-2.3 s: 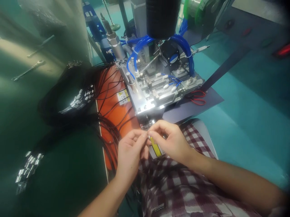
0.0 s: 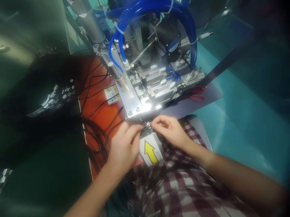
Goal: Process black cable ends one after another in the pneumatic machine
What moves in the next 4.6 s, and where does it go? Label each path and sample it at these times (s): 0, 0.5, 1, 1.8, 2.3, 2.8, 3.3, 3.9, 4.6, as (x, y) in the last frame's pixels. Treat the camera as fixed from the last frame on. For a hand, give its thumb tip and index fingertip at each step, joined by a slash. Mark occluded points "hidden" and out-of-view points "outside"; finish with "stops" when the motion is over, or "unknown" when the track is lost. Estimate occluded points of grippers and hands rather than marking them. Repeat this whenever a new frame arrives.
right hand: (152, 125)/(152, 128) (152, 125)/(153, 127) (152, 124)/(152, 126) (152, 123)/(153, 124) (153, 123)/(153, 125) (155, 123)/(153, 126) (154, 122)/(153, 124) (153, 124)/(152, 126) (149, 120)/(150, 122)

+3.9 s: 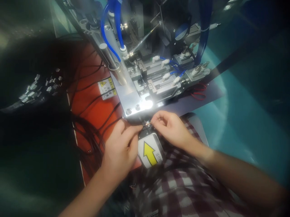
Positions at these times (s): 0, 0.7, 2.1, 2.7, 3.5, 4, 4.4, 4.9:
thin black cable: (143, 127) (142, 127) (142, 126) (141, 126) (143, 127) (143, 127) (137, 130) (136, 129)
left hand: (134, 132)/(143, 127) (135, 132)/(143, 128) (135, 132)/(143, 127) (136, 132)/(144, 128) (135, 132)/(144, 128) (135, 132)/(143, 128) (125, 139)/(133, 134) (125, 136)/(134, 133)
right hand: (153, 123)/(152, 126) (149, 119)/(150, 121) (151, 121)/(152, 124) (147, 123)/(146, 124) (150, 119)/(153, 126) stops

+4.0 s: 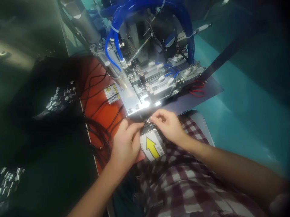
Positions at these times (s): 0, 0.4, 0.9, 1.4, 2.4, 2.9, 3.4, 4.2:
thin black cable: (144, 124) (139, 127) (139, 127) (139, 127) (135, 130) (135, 130) (134, 130) (128, 134)
left hand: (137, 129)/(144, 126) (129, 135)/(136, 131) (129, 133)/(137, 130) (126, 137)/(135, 130) (120, 140)/(130, 133) (119, 141)/(130, 133) (120, 141)/(131, 134) (114, 145)/(125, 138)
right hand: (151, 118)/(152, 122) (150, 117)/(153, 124) (150, 117)/(152, 123) (150, 117)/(152, 124) (154, 114)/(153, 121) (151, 117)/(154, 123) (154, 126)/(148, 123) (154, 126)/(149, 123)

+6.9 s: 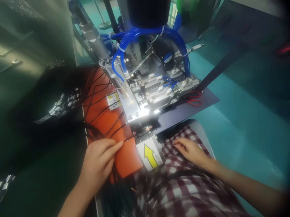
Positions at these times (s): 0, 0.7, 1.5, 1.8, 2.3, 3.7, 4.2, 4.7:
right hand: (177, 145)/(174, 145) (183, 151)/(181, 154) (185, 152)/(183, 156) (184, 149)/(183, 153) (151, 124)/(153, 130) (149, 125)/(153, 129) (159, 129)/(158, 131) (189, 150)/(184, 149)

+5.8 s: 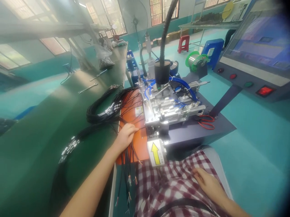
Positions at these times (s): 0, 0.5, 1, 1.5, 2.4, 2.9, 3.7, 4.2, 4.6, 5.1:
thin black cable: (140, 128) (141, 127) (140, 126) (141, 127) (137, 129) (116, 133) hidden hidden hidden hidden
thin black cable: (135, 153) (135, 153) (135, 153) (135, 153) (135, 153) (135, 153) (139, 159) (156, 149) (157, 151) (157, 147)
left hand: (135, 130)/(139, 131) (135, 129)/(140, 130) (135, 128)/(140, 130) (136, 129)/(140, 130) (133, 135)/(139, 130) (114, 137)/(121, 136) (133, 163)/(137, 166) (154, 150)/(158, 150) (155, 152)/(158, 150) (155, 144)/(159, 146)
right hand: (196, 175)/(193, 175) (196, 175)/(193, 175) (195, 172)/(193, 173) (154, 178)/(150, 179) (139, 157)/(133, 160) (141, 169)/(140, 169) (147, 177)/(141, 177) (163, 150)/(162, 146) (162, 149)/(160, 151) (159, 143)/(159, 145)

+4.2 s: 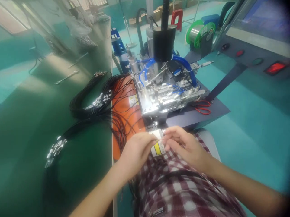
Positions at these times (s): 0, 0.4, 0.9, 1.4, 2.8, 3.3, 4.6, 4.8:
left hand: (155, 142)/(159, 142) (156, 143)/(159, 141) (157, 136)/(160, 137) (157, 139)/(159, 137) (152, 138)/(154, 138) (153, 140)/(155, 137) (152, 136)/(153, 137) (151, 139)/(155, 138)
right hand: (166, 141)/(164, 137) (164, 140)/(162, 142) (160, 134)/(160, 136) (159, 131)/(159, 135) (167, 140)/(157, 136) (157, 134)/(159, 137) (158, 133)/(159, 136) (160, 136)/(158, 139)

